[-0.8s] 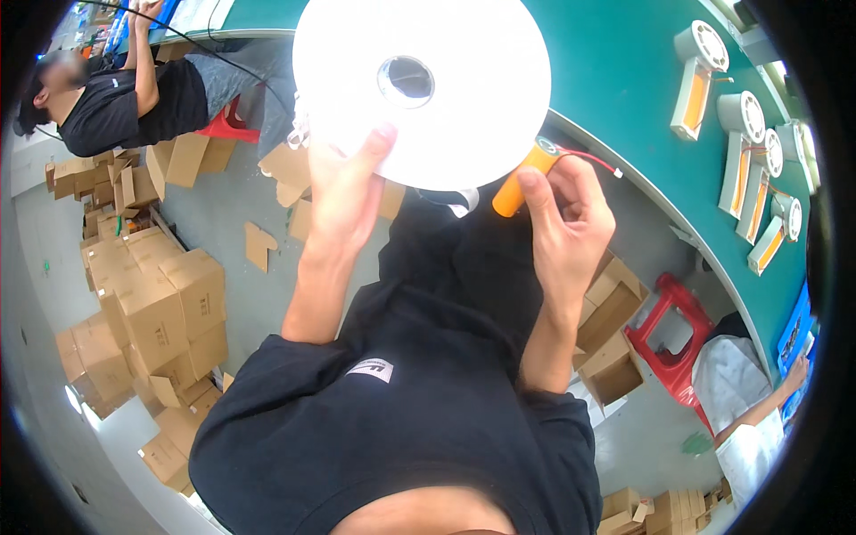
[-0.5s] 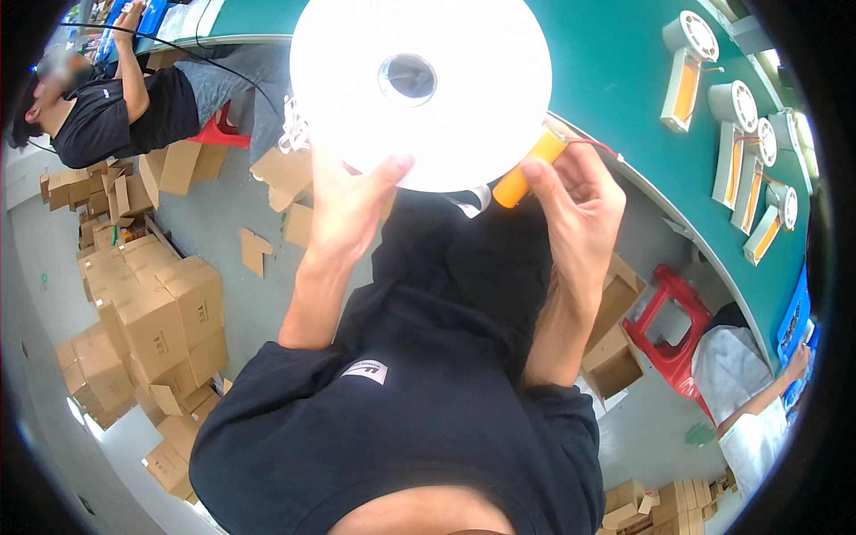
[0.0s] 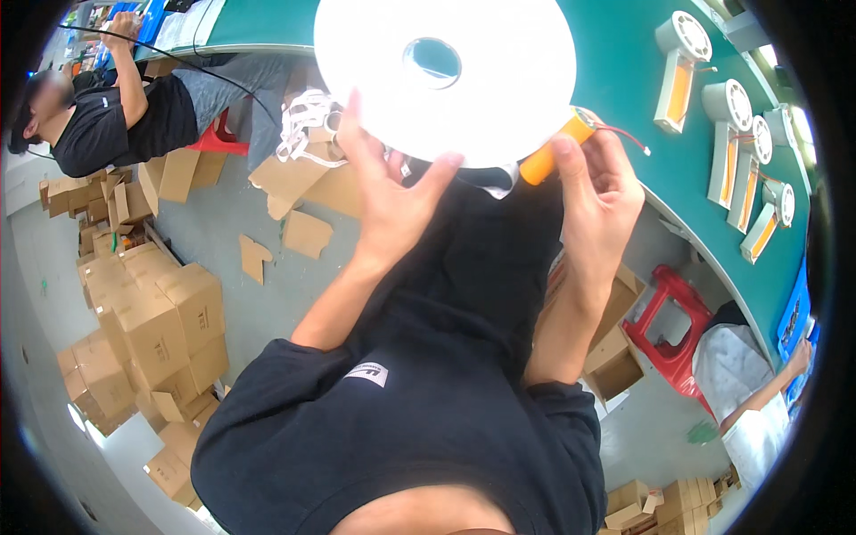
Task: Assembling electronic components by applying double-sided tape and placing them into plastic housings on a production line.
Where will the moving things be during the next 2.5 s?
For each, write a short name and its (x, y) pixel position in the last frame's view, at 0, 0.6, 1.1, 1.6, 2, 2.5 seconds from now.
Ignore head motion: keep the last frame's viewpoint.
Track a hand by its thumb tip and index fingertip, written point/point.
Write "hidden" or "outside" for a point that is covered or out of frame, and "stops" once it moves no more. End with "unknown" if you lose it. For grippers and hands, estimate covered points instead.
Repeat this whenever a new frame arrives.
large white roll of double-sided tape: (444, 58) (485, 53) (481, 65) (442, 91) (431, 97) (467, 131)
orange cylindrical battery with red wire: (558, 147) (573, 142) (582, 140) (603, 160) (594, 184) (607, 236)
left hand: (449, 155)/(341, 89) (539, 183)/(489, 78) (499, 166)/(493, 85) (515, 178)/(457, 92) (504, 185)/(467, 96) (511, 237)/(499, 135)
right hand: (554, 138)/(565, 114) (572, 127)/(588, 109) (581, 124)/(595, 107) (611, 160)/(633, 145) (587, 179)/(613, 162) (554, 197)/(565, 183)

